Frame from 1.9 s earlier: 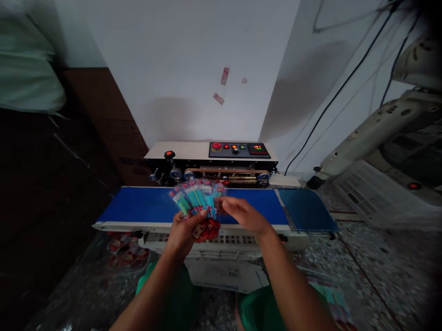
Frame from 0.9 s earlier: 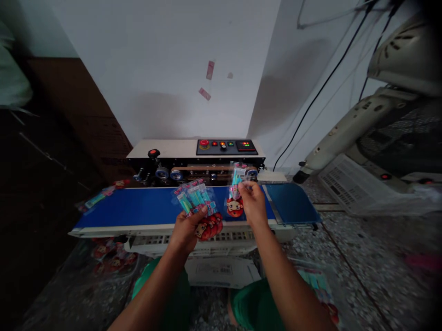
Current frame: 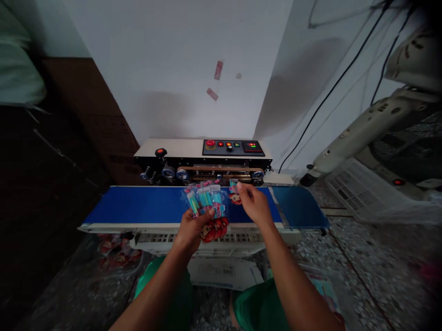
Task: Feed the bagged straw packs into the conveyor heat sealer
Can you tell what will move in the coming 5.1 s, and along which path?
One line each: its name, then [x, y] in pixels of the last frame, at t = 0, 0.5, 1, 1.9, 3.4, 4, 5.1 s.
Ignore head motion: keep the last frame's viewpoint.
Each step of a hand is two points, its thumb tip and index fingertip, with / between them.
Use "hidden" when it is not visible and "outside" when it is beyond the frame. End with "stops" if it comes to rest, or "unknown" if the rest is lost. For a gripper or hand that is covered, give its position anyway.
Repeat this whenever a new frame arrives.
bagged blue straw pack with mermaid card: [235, 192] [181, 198] [181, 198] hidden hidden hidden hidden
bagged blue straw pack with mermaid card: hidden hidden [268, 189] [209, 188] hidden hidden hidden
bagged blue straw pack with mermaid card: hidden hidden hidden [226, 202] [177, 196] [177, 196] hidden
bagged green straw pack with mermaid card: hidden hidden hidden hidden [222, 203] [231, 202] [266, 196]
left hand: [217, 211]/[213, 209] [219, 209]/[217, 205] [218, 211]/[213, 211] [219, 211]/[215, 205] [228, 218]/[227, 214] [234, 216]/[233, 220] [220, 210]/[216, 208]
right hand: [240, 186]/[239, 186] [227, 198]/[224, 203] [276, 183]/[273, 186] [233, 193]/[231, 203] [230, 196]/[227, 201] [238, 195]/[234, 202] [267, 187]/[266, 192]

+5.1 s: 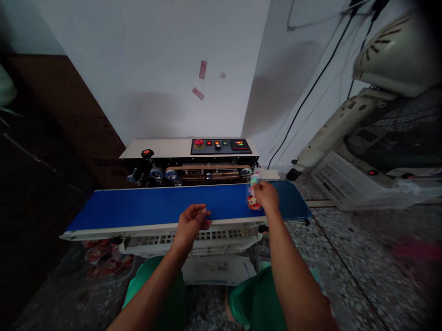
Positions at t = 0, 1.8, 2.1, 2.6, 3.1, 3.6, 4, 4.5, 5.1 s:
bagged green straw pack with mermaid card: [254, 192] [99, 187] [151, 221] [182, 202] [200, 204] [212, 201] [209, 202] [201, 204] [203, 203]
left hand: [209, 208]/[205, 207] [95, 198]/[100, 199] [145, 220]/[146, 230] [158, 201]/[161, 198] [193, 195]/[193, 193] [208, 195]/[203, 193] [206, 195]/[204, 199] [200, 197]/[202, 195] [201, 199]/[200, 203]
right hand: [254, 183]/[255, 188] [226, 186]/[226, 186] [190, 205]/[187, 194] [203, 205]/[204, 196] [203, 205]/[198, 205] [209, 200]/[205, 194] [211, 198]/[205, 195] [208, 202]/[202, 199] [204, 201]/[201, 199]

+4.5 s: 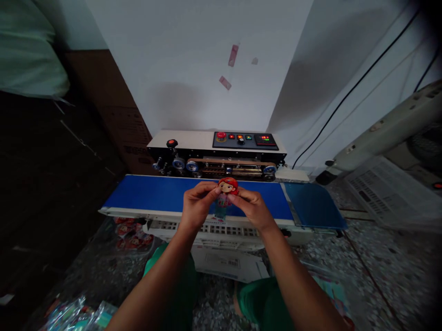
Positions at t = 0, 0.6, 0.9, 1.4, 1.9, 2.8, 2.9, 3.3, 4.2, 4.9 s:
bagged green straw pack with mermaid card: [224, 198] [225, 197] [229, 197] [230, 202] [225, 197] [277, 183] [272, 183] [229, 185] [139, 180] [261, 166]
left hand: [223, 191]/[225, 189] [223, 193]/[221, 197] [223, 192]/[222, 194] [228, 194]/[225, 191] [225, 189]/[224, 188] [220, 189]/[215, 183] [219, 189]/[215, 184] [193, 181]/[191, 179] [132, 191]/[135, 190] [215, 210]/[214, 208]
right hand: [230, 197]/[224, 193] [226, 195]/[222, 193] [229, 193]/[225, 188] [229, 197]/[230, 187] [230, 201]/[227, 204] [277, 181]/[275, 185] [272, 181]/[270, 185] [272, 179]/[270, 177] [250, 181]/[249, 181] [264, 181]/[259, 180]

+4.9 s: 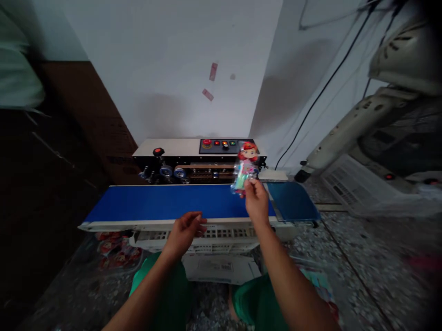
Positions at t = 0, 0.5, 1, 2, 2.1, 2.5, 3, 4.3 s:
bagged green straw pack with mermaid card: [245, 169] [263, 182] [236, 190] [141, 184] [129, 187] [160, 228] [172, 267] hidden
left hand: [204, 213]/[203, 212] [207, 217]/[206, 215] [205, 217]/[204, 215] [134, 199]/[136, 198] [121, 199]/[123, 199] [133, 242]/[137, 241] [107, 284]/[120, 263] outside
right hand: [247, 182]/[244, 182] [266, 189]/[266, 188] [238, 186]/[238, 186] [235, 187]/[234, 189] [232, 188]/[232, 189] [185, 213]/[182, 203] [194, 276]/[192, 259] [214, 318]/[215, 289]

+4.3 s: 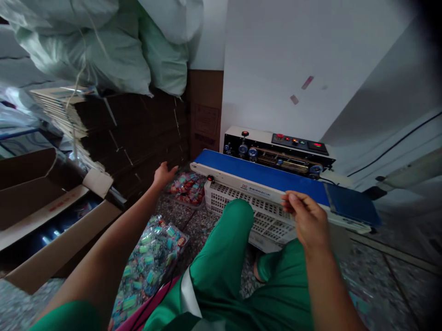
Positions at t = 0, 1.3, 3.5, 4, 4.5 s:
left hand: [179, 167]/[171, 161] [327, 236]/[338, 234] [327, 235]/[337, 234] [323, 233]/[332, 231] [322, 231]/[325, 228]
right hand: [291, 196]/[289, 193] [346, 294]/[372, 315] unknown

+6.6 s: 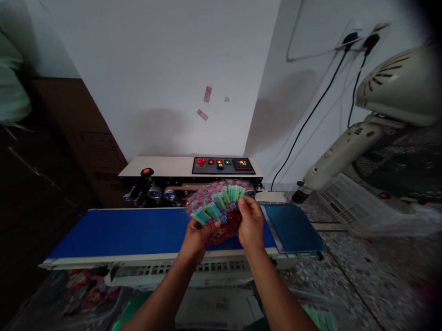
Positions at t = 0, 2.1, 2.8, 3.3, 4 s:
thick bunch of green straw packs: [217, 210] [208, 217] [213, 220] [208, 219] [214, 221]
bagged green straw pack with mermaid card: hidden [258, 202] [245, 215] [202, 217] [113, 222]
bagged green straw pack with mermaid card: hidden hidden hidden [263, 206] [237, 217]
left hand: [223, 222]/[219, 210] [218, 231]/[215, 221] [222, 233]/[220, 230] [219, 232]/[217, 223] [221, 233]/[220, 224]
right hand: [241, 201]/[239, 198] [266, 199]/[257, 200] [248, 202]/[246, 201] [268, 201]/[263, 202] [239, 205]/[232, 203]

